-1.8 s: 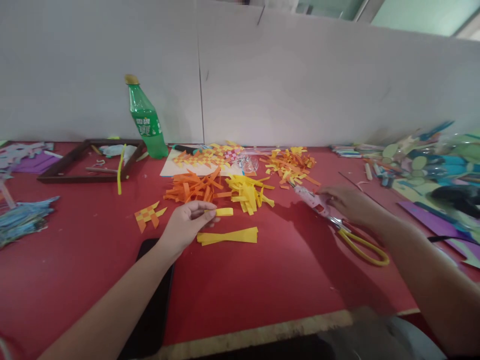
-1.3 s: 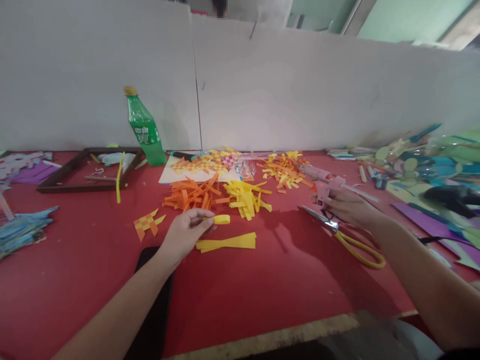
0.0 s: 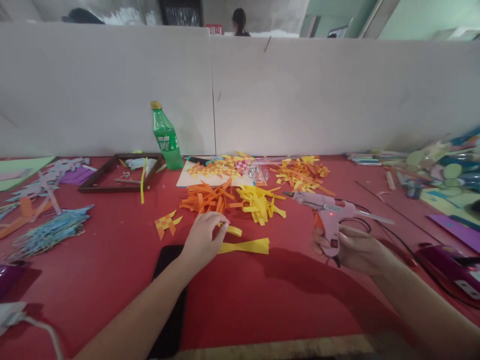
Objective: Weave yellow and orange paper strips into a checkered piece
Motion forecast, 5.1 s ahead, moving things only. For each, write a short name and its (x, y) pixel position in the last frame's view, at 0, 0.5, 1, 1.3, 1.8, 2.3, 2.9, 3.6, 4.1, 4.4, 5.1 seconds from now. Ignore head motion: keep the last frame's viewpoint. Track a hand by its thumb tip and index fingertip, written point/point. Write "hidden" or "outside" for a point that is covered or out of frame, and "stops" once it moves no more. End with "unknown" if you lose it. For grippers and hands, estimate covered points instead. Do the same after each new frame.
pink hot glue gun: (327, 213) (340, 205) (309, 227) (316, 223) (309, 218) (298, 212) (297, 209) (290, 217) (290, 224) (292, 225) (293, 226)
yellow paper strip: (233, 230) (229, 231) (221, 229) stops
orange paper scrap: hidden hidden hidden hidden hidden (298, 145) (330, 177) (332, 174) (318, 173) (325, 184) (297, 191)
left hand: (225, 224)/(229, 225) (222, 219)/(224, 210) (307, 270)/(289, 236) (301, 251)/(294, 242) (295, 252)/(288, 239) (288, 245)/(286, 234) (284, 236)/(281, 227) (267, 243)/(269, 233) (264, 248)/(266, 238) (266, 250)/(267, 240) (268, 251)/(268, 240)
right hand: (336, 234)/(321, 234) (340, 226)/(324, 222) (295, 256)/(290, 247) (301, 254)/(281, 237) unknown

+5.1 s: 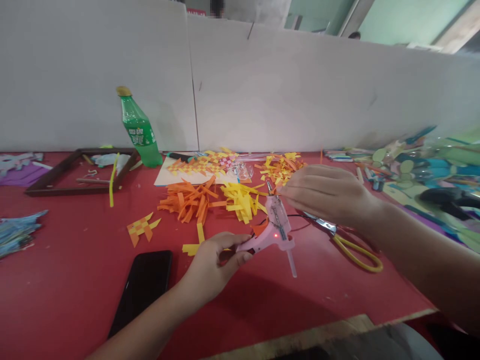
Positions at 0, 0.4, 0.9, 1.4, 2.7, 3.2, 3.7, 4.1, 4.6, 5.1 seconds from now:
pink hot glue gun: (275, 226) (276, 227) (276, 226) (264, 210) (325, 158) (310, 205) stops
yellow paper strip: (200, 233) (200, 233) (200, 233) (200, 233) (200, 233) (200, 233) (200, 233) (200, 233) (227, 258) (231, 247)
orange paper scrap: (279, 189) (278, 183) (294, 155) hidden hidden hidden hidden hidden hidden hidden
left hand: (250, 251)/(251, 239) (251, 252)/(252, 239) (250, 253)/(252, 240) (247, 242)/(246, 231) (228, 220)/(232, 228) (226, 219)/(229, 228) (217, 229)/(218, 231) (214, 262)/(217, 246) (217, 254)/(213, 254) (221, 245)/(220, 248)
right hand: (290, 199)/(283, 203) (291, 194)/(283, 199) (292, 155)/(286, 155) unknown

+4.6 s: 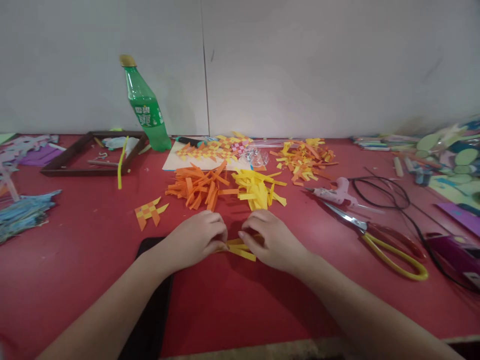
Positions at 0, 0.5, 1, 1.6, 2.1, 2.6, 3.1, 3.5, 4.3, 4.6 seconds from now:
yellow paper strip: (240, 252) (246, 240) (249, 273) (235, 238) (235, 238) (239, 230) (238, 225) (240, 229) (276, 224) hidden
left hand: (227, 245)/(222, 245) (232, 236)/(230, 239) (244, 257)/(234, 248) (237, 229)/(231, 221) (234, 241)/(244, 220) (237, 225)/(233, 220) (233, 221)/(230, 217) (234, 222)/(230, 222) (234, 251)/(232, 246) (233, 245)/(230, 244)
right hand: (242, 235)/(245, 237) (246, 238)/(237, 228) (243, 254)/(238, 259) (243, 232)/(243, 238) (242, 231)/(252, 230) (246, 229)/(252, 223) (252, 221)/(257, 217) (254, 221)/(257, 220) (261, 221)/(265, 219) (247, 261)/(251, 245)

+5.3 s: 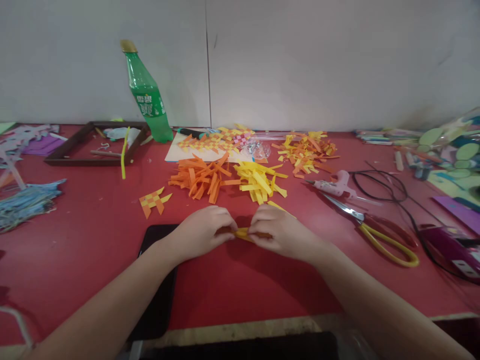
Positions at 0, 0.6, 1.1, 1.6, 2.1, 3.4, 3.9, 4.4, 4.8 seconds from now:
yellow paper strip: (241, 233) (241, 229) (243, 228) (241, 220) (241, 224) (246, 213) (274, 202) (285, 206) (285, 206)
yellow paper strip: hidden hidden hidden hidden hidden hidden hidden (240, 234) (234, 224)
left hand: (233, 234)/(235, 234) (235, 219)/(233, 222) (232, 203)/(230, 200) (235, 202)/(242, 207) (243, 223)/(241, 218) (237, 209)/(232, 209) (233, 209)/(230, 202) (230, 235)/(233, 233) (228, 224)/(228, 224)
right hand: (249, 235)/(251, 240) (250, 236)/(249, 238) (256, 248)/(255, 246) (247, 230)/(258, 229) (246, 228)/(254, 224) (258, 212)/(264, 209) (272, 194)/(274, 190) (246, 231)/(246, 228) (254, 235)/(243, 238)

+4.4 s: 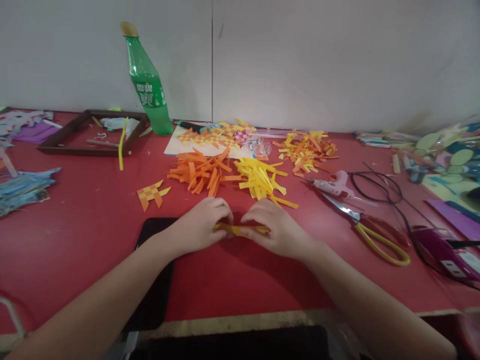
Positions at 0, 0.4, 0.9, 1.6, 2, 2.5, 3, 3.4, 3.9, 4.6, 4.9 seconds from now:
yellow paper strip: (239, 229) (233, 220) (239, 223) (239, 217) (239, 215) (240, 208) (240, 207) (240, 206) (243, 206) (270, 185) hidden
left hand: (228, 231)/(231, 229) (226, 219)/(227, 219) (230, 199)/(225, 198) (235, 197)/(232, 197) (243, 220)/(232, 206) (237, 209)/(229, 198) (236, 206)/(228, 197) (234, 204)/(226, 198) (235, 204)/(226, 197) (235, 215)/(232, 212) (234, 237)/(231, 228)
right hand: (245, 227)/(244, 224) (252, 231)/(242, 234) (255, 234)/(251, 238) (242, 225)/(255, 220) (242, 222)/(254, 219) (248, 215)/(254, 212) (248, 214)/(255, 212) (249, 210)/(257, 209) (255, 210)/(259, 211) (275, 186)/(277, 186) (268, 196)/(263, 196)

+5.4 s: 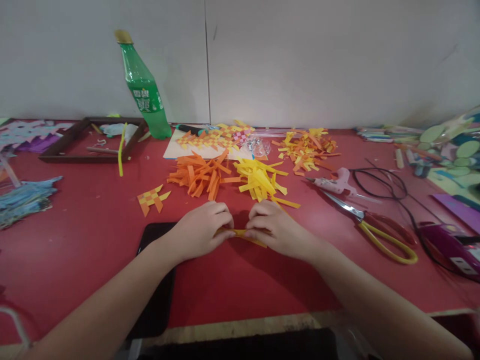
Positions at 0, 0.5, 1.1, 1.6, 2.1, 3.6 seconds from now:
yellow paper strip: (240, 233) (241, 224) (239, 211) (241, 222) (242, 226) (243, 212)
left hand: (233, 232)/(230, 232) (235, 224)/(233, 226) (233, 206)/(228, 203) (226, 199)/(221, 191) (239, 219)/(236, 218) (236, 208)/(232, 207)
right hand: (245, 234)/(247, 236) (247, 223)/(249, 227) (252, 212)/(251, 218) (256, 229)/(245, 232) (246, 231)/(247, 238) (252, 213)/(257, 217)

